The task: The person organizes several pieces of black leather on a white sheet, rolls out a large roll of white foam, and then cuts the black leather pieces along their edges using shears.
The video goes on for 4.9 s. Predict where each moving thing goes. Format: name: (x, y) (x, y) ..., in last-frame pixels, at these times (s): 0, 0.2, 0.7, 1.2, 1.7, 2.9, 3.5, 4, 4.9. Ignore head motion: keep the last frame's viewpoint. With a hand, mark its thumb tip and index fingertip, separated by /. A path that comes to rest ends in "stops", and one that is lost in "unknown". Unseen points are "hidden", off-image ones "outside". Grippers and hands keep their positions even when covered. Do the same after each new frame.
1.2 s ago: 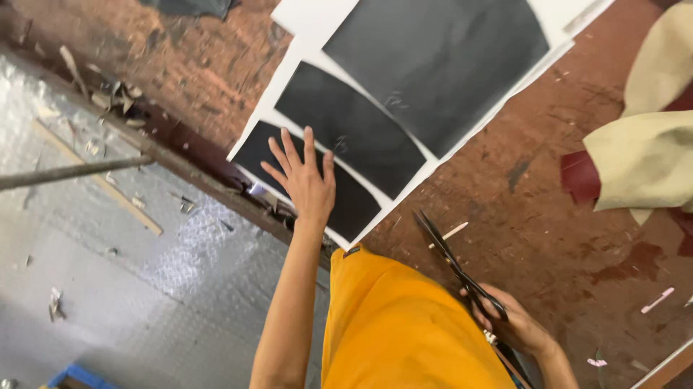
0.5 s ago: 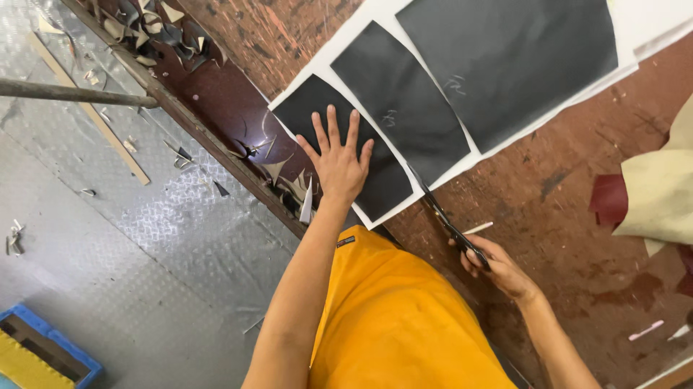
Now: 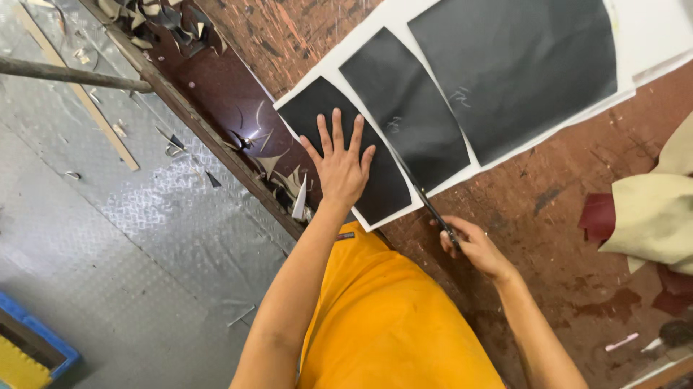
large black shears: (422, 197) (421, 192) (406, 168) (396, 153) (377, 129) (502, 205) (497, 172) (497, 160) (484, 89)
left hand: (373, 149)/(359, 119) (374, 148)/(358, 118) (373, 149)/(348, 116) (378, 154)/(353, 122) (377, 159)/(352, 125) (461, 134)/(448, 93) (465, 128)/(453, 82) (468, 121)/(450, 76) (472, 116)/(454, 72)
right hand: (446, 239)/(435, 229) (442, 231)/(433, 222) (425, 202)/(415, 195) (413, 180)/(405, 174) (393, 154)/(387, 153) (534, 261)/(507, 250) (524, 225)/(505, 212) (520, 196)/(502, 186) (503, 116)/(486, 115)

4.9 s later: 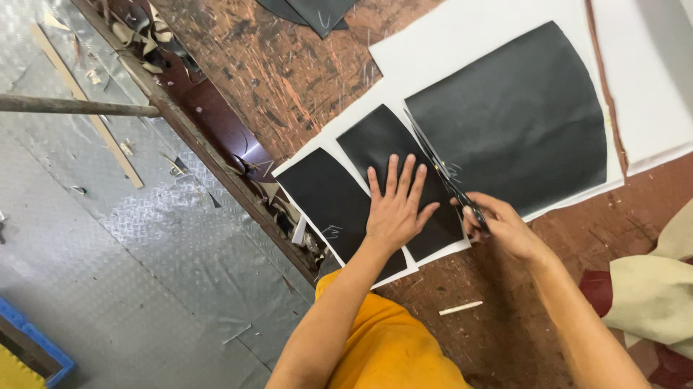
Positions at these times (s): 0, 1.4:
large black shears: (448, 179) (520, 289)
left hand: (436, 204)/(421, 164) (314, 199)/(293, 185)
right hand: (464, 209)/(451, 202) (501, 318)/(521, 308)

